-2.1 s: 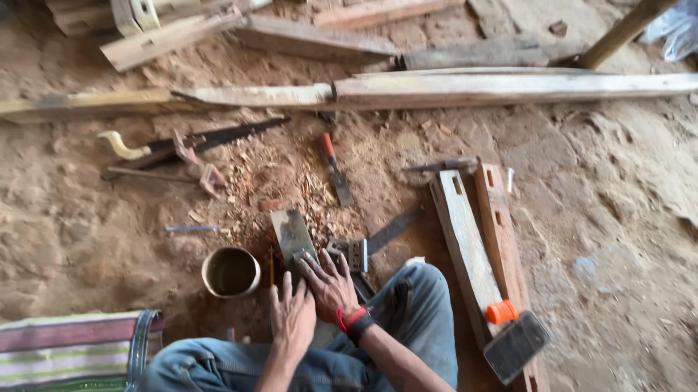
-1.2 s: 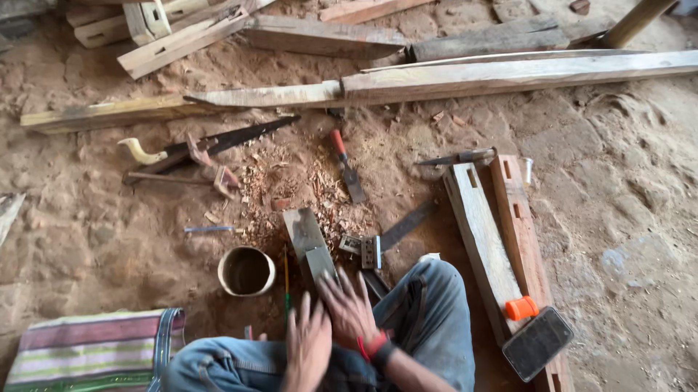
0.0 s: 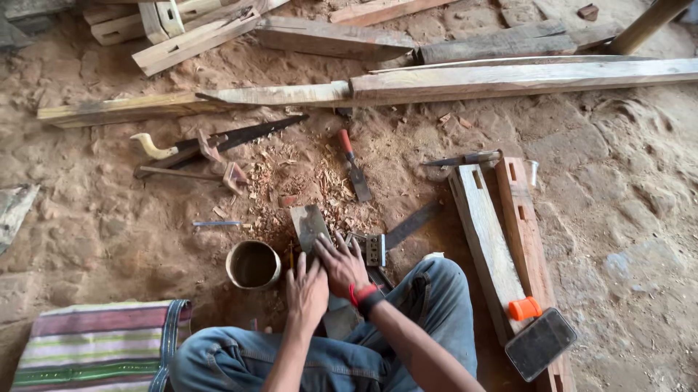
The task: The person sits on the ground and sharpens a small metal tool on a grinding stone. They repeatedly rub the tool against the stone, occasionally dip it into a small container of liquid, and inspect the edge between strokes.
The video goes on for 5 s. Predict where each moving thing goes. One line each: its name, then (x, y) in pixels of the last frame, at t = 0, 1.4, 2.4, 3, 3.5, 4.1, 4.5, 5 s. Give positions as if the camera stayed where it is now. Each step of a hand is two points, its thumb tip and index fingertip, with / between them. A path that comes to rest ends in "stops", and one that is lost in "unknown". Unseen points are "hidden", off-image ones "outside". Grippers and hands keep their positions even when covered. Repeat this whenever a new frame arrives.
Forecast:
small metal blade in sharpening holder: (316, 258) (317, 276) (317, 269) (315, 258) (315, 258) (320, 275) (316, 260) (315, 263)
left hand: (320, 284)/(320, 264) (320, 302)/(319, 285) (322, 299)/(322, 284) (321, 287)/(321, 269) (322, 281)/(320, 265) (324, 304)/(324, 288) (322, 282)/(322, 266) (322, 285)/(321, 270)
right hand: (327, 267)/(318, 242) (324, 285)/(316, 258) (327, 280)/(317, 253) (326, 269)/(318, 244) (326, 269)/(319, 244) (330, 287)/(319, 259) (324, 268)/(318, 242) (325, 274)/(317, 247)

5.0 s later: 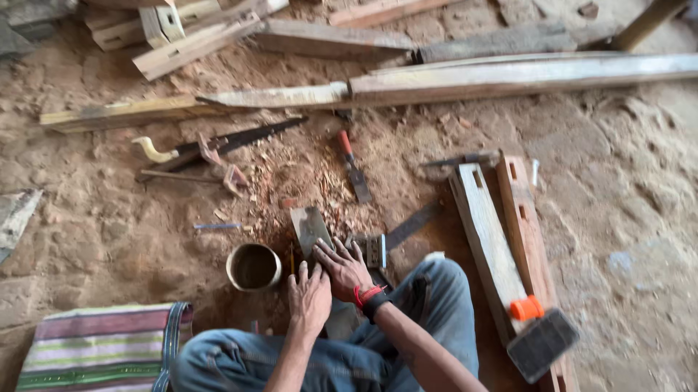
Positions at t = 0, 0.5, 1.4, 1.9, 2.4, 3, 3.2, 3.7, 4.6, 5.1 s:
small metal blade in sharpening holder: (316, 264) (318, 258) (319, 266) (317, 264) (318, 263) (319, 267) (328, 301) stops
left hand: (323, 286)/(322, 270) (323, 279)/(322, 263) (326, 290)/(324, 274) (323, 283)/(323, 269) (324, 287)/(323, 272) (326, 291)/(325, 276) (336, 328)/(334, 307) stops
right hand: (326, 275)/(318, 248) (325, 268)/(317, 242) (327, 276)/(319, 250) (326, 270)/(314, 246) (326, 273)/(318, 248) (329, 277)/(318, 251) (338, 313)/(329, 283) stops

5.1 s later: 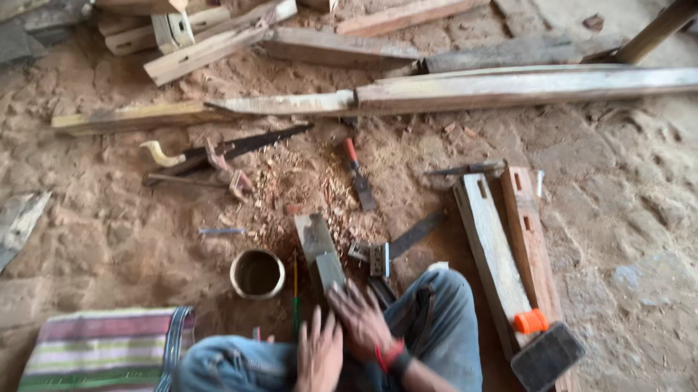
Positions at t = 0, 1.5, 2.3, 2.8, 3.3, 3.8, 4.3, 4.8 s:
small metal blade in sharpening holder: (330, 309) (330, 309) (323, 270) (324, 268) (323, 268) (323, 268) (325, 270) (325, 279)
left hand: (337, 334)/(335, 316) (336, 338)/(335, 321) (329, 293)/(330, 277) (333, 293)/(331, 278) (331, 294)/(330, 281) (329, 292)/(330, 279) (333, 296)/(333, 279) (331, 307)/(334, 288)
right hand: (341, 319)/(328, 288) (342, 322)/(330, 290) (336, 280)/(326, 255) (335, 283)/(327, 257) (335, 284)/(326, 260) (336, 282)/(326, 260) (341, 289)/(330, 263) (339, 291)/(329, 265)

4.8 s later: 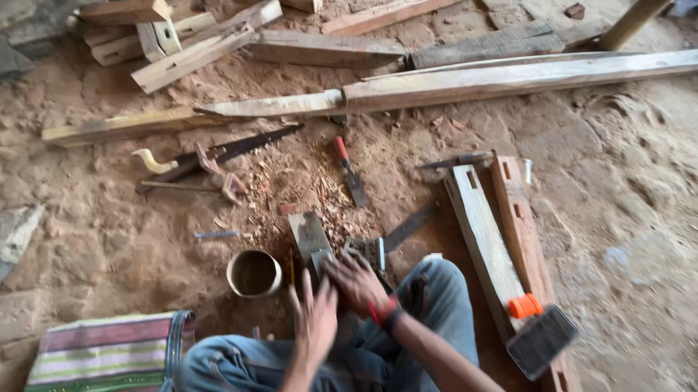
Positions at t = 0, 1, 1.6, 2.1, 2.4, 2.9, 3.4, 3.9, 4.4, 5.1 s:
small metal blade in sharpening holder: (323, 277) (324, 275) (330, 302) (326, 306) (319, 265) (320, 265) (319, 261) (319, 264) (319, 257) (323, 294)
left hand: (330, 304)/(332, 285) (333, 305)/(331, 288) (337, 328)/(336, 309) (333, 333)/(333, 311) (327, 288)/(326, 273) (327, 288)/(327, 271) (327, 283)/(328, 269) (331, 289)/(329, 278) (325, 278)/(324, 264) (332, 323)/(334, 303)
right hand: (337, 287)/(326, 262) (339, 287)/(326, 263) (344, 313)/(332, 284) (342, 310)/(329, 282) (332, 276)/(322, 251) (332, 274)/(322, 250) (332, 271)/(322, 247) (332, 278)/(321, 253) (326, 267)/(318, 243) (338, 307)/(326, 279)

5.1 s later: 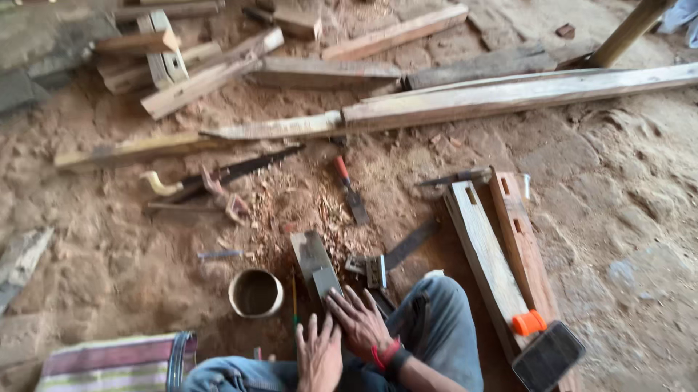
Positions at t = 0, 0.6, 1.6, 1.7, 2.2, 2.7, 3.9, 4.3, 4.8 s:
small metal blade in sharpening holder: (326, 313) (328, 312) (327, 314) (322, 287) (320, 287) (321, 285) (328, 295) (324, 277) (320, 281)
left hand: (335, 342)/(337, 321) (339, 340)/(339, 322) (338, 340)/(338, 321) (331, 314)/(330, 298) (329, 315)/(329, 299) (329, 315)/(327, 297) (335, 325)/(335, 308) (335, 303)/(332, 287) (328, 304)/(328, 285)
right hand: (341, 325)/(329, 297) (342, 326)/(330, 299) (344, 323)/(328, 297) (336, 299)/(320, 276) (336, 299)/(321, 276) (336, 295)/(320, 273) (341, 310)/(329, 287) (337, 288)/(326, 266) (333, 291)/(323, 268)

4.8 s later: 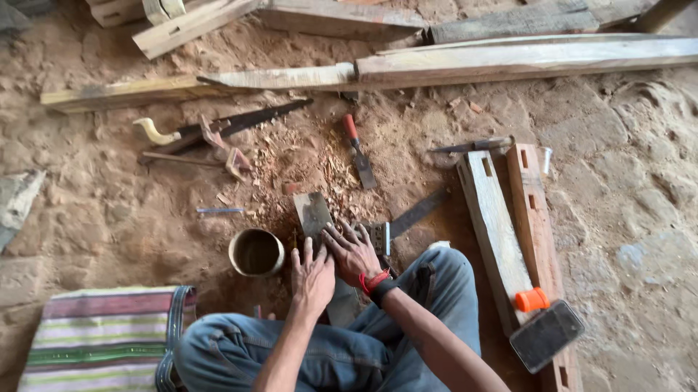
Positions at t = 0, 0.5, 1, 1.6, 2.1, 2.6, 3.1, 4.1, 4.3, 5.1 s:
small metal blade in sharpening holder: (322, 244) (324, 247) (323, 242) (327, 251) (328, 256) (329, 255) (330, 262) (325, 237) (327, 232) (345, 268)
left hand: (328, 267)/(329, 248) (329, 275)/(330, 255) (332, 265)/(331, 249) (338, 283)/(336, 265) (336, 283)/(334, 267) (334, 283)/(334, 265) (334, 291)/(334, 273) (330, 258)/(333, 242) (316, 242)/(317, 220) (349, 290)/(351, 288)
right hand: (334, 255)/(325, 231) (335, 260)/(326, 237) (337, 253)/(326, 230) (344, 268)/(332, 243) (341, 270)/(332, 244) (340, 270)/(332, 244) (343, 276)/(332, 249) (336, 248)/(326, 222) (329, 251)/(334, 213) (374, 262)/(351, 263)

